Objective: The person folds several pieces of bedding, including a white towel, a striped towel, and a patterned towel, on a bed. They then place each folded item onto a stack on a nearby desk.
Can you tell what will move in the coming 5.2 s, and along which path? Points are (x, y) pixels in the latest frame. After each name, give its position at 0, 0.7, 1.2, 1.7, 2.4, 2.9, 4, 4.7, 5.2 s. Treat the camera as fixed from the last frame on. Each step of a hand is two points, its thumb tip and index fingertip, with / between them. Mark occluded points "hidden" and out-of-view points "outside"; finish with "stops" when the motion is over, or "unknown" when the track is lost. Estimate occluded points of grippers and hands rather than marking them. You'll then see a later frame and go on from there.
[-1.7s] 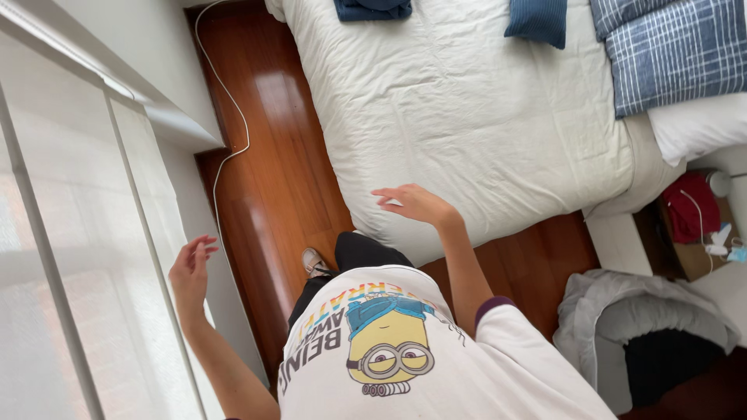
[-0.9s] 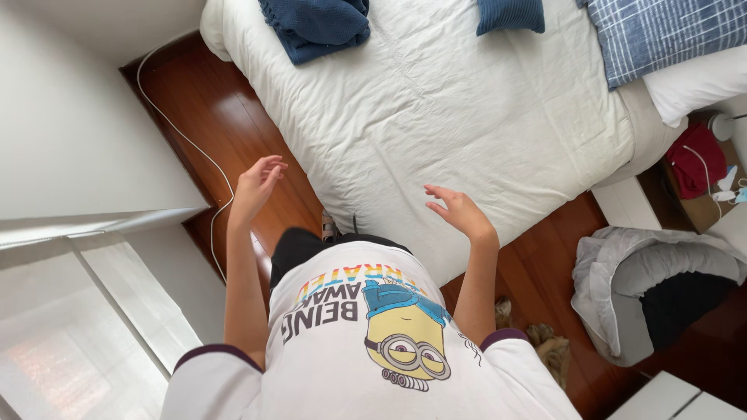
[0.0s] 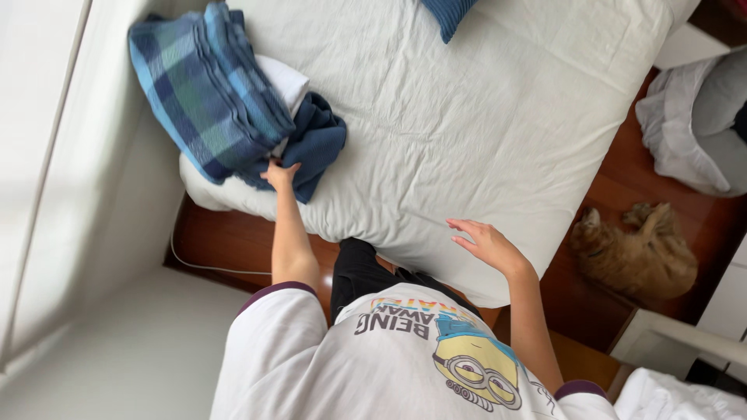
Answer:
blue fringed throw blanket: (306, 146) (384, 101) (427, 135) (507, 162) (495, 153) (445, 165) (484, 137) (539, 120) (571, 104)
left hand: (296, 159)/(268, 151) (480, 127)/(478, 109) (426, 157)/(432, 92) (402, 177)/(405, 155) (584, 175)/(560, 160) (462, 142)/(463, 158) (548, 94)/(546, 114) (624, 17)/(594, 23) (488, 90)/(485, 87)
right hand: (454, 239)/(450, 222) (462, 197)/(472, 169) (521, 162)/(510, 154) outside/(746, 195) (653, 208)/(610, 188) (565, 179)/(574, 163) (604, 191)/(593, 177) outside (669, 217)/(655, 221)

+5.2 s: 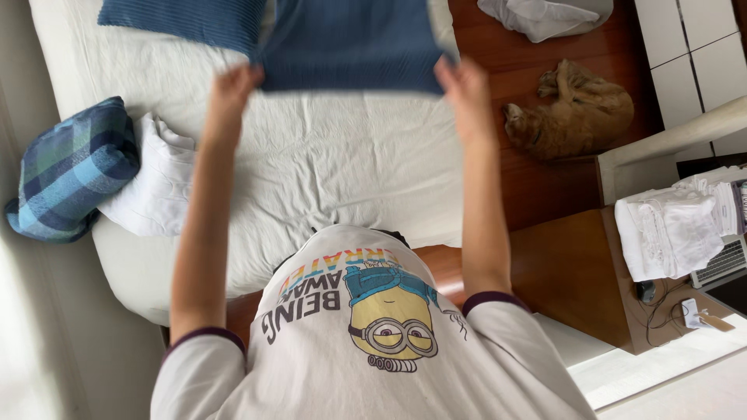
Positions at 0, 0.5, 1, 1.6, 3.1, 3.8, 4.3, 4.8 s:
blue fringed throw blanket: (350, 44) (346, 130) (356, 170) (353, 160) (355, 120) (347, 136) (345, 113) (343, 136)
left hand: (254, 78)/(257, 77) (307, 203)/(303, 204) (321, 241)/(315, 239) (328, 241)/(326, 237) (337, 69)/(327, 57) (363, 135)/(372, 121) (317, 88)/(321, 77) (299, 99)/(288, 93)
right hand: (443, 73)/(444, 83) (391, 190)/(396, 198) (408, 228)/(411, 230) (399, 236)/(399, 232) (384, 142)/(392, 114) (397, 119)/(402, 114) unknown

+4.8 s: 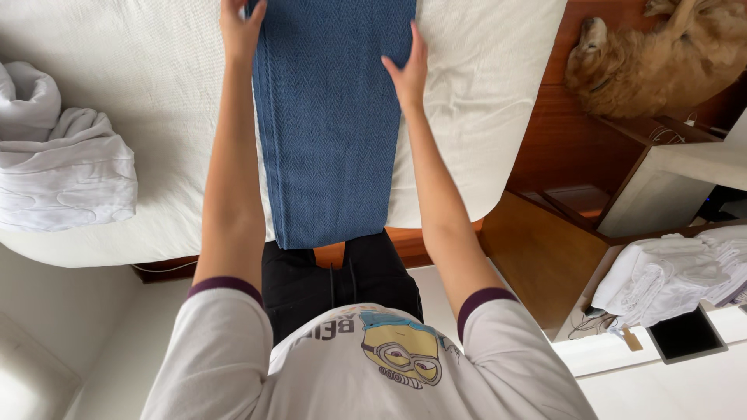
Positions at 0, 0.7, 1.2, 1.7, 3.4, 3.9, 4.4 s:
blue fringed throw blanket: (330, 111) (332, 125) (332, 149) (331, 172) (316, 132) (317, 134) (316, 138)
left hand: (259, 11)/outside (283, 103)/(266, 113) (284, 202)/(267, 186) (294, 207)/(283, 204) (275, 171)/(269, 156) (281, 177)/(274, 159) (270, 104)/(254, 84)
right hand: (378, 52)/(414, 16) (369, 167)/(377, 161) (364, 225)/(371, 213) (366, 230)/(374, 217) unknown

